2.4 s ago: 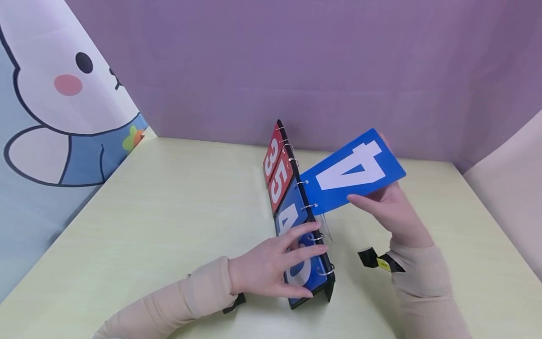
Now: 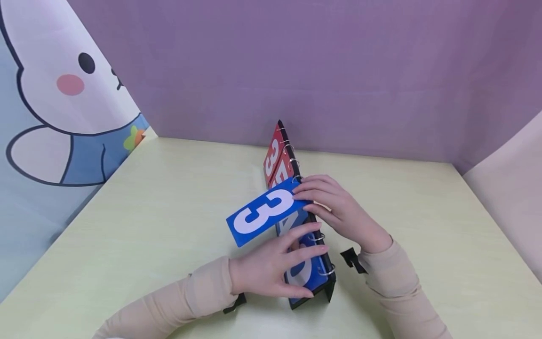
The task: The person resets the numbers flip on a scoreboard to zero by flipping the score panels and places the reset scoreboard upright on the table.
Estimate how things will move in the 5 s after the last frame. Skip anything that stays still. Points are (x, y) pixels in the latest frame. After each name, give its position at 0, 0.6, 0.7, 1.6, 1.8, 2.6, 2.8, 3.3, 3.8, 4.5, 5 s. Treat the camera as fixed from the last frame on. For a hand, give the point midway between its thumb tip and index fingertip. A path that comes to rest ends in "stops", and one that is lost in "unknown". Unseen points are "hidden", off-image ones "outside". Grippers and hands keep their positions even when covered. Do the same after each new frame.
blue score card with 4 and 3: (265, 211) (279, 213) (280, 216) (290, 214) stops
blue score card with 3 and 2: hidden hidden hidden hidden hidden (321, 213) (320, 212) (321, 210) (332, 207) (351, 179) (352, 173)
right hand: (297, 204) (298, 206) (298, 204) (313, 199) (310, 205) (323, 205) (325, 205) (324, 205) (337, 201) (399, 161) (367, 163)

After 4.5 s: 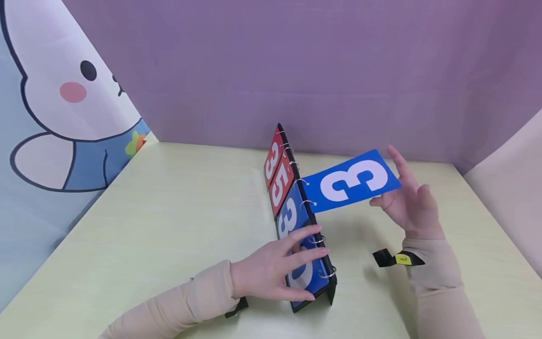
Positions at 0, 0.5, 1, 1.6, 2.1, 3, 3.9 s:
blue score card with 3 and 2: (351, 181) (352, 175) (348, 167) (285, 177) (266, 212) (291, 215) (291, 215)
right hand: (398, 163) (366, 165) (324, 185) (305, 200) (300, 205) (314, 190) unknown

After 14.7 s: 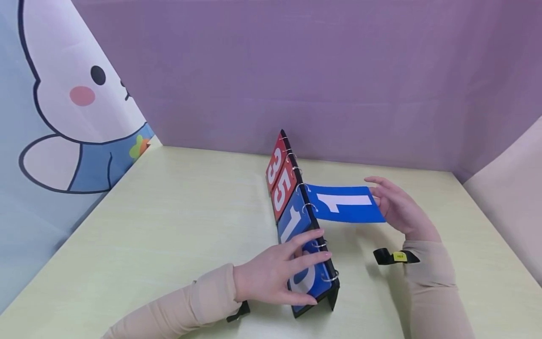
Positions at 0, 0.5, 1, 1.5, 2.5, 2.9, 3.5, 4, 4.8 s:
blue score card with 1 and 0: (345, 203) (353, 190) (352, 177) (348, 171) (269, 189) (272, 219) (292, 220) stops
right hand: (369, 185) (393, 165) (379, 166) (342, 179) (304, 208) (302, 211) (304, 207) (320, 183) (314, 189)

